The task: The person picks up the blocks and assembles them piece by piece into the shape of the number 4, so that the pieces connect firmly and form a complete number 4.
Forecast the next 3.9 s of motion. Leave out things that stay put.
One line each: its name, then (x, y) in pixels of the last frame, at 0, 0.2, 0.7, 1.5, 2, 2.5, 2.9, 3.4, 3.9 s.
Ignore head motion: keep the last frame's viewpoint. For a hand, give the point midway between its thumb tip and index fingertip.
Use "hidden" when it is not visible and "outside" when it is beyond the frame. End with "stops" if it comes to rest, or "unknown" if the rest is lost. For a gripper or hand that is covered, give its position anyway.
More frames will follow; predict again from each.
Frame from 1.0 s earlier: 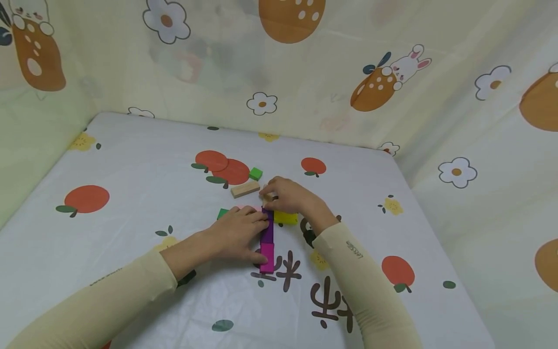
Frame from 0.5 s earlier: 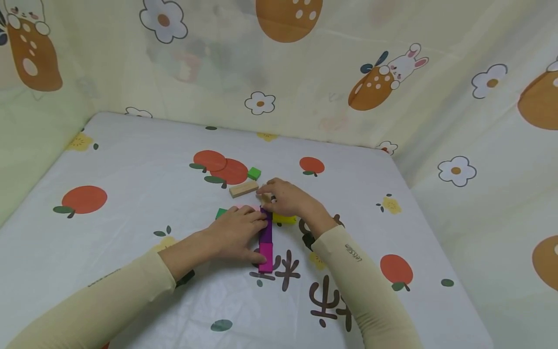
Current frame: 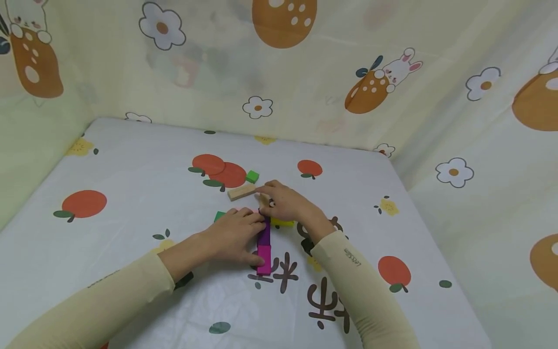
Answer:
left hand: (274, 242) (275, 241) (272, 232) (244, 220) (237, 220) (235, 219) (236, 212) stops
right hand: (267, 200) (269, 198) (272, 205) (267, 235) stops

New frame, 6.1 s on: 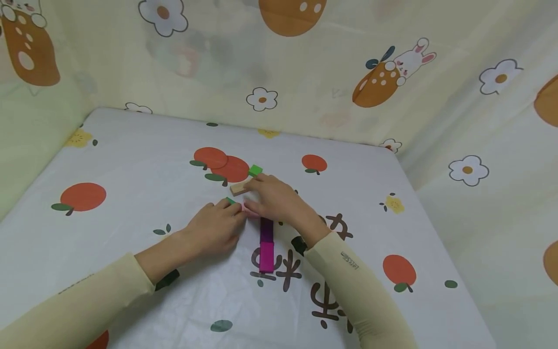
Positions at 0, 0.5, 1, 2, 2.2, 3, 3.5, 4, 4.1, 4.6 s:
right hand: (255, 195) (247, 189) (246, 188) (242, 194) (243, 195) (249, 193) (252, 189) (259, 177) stops

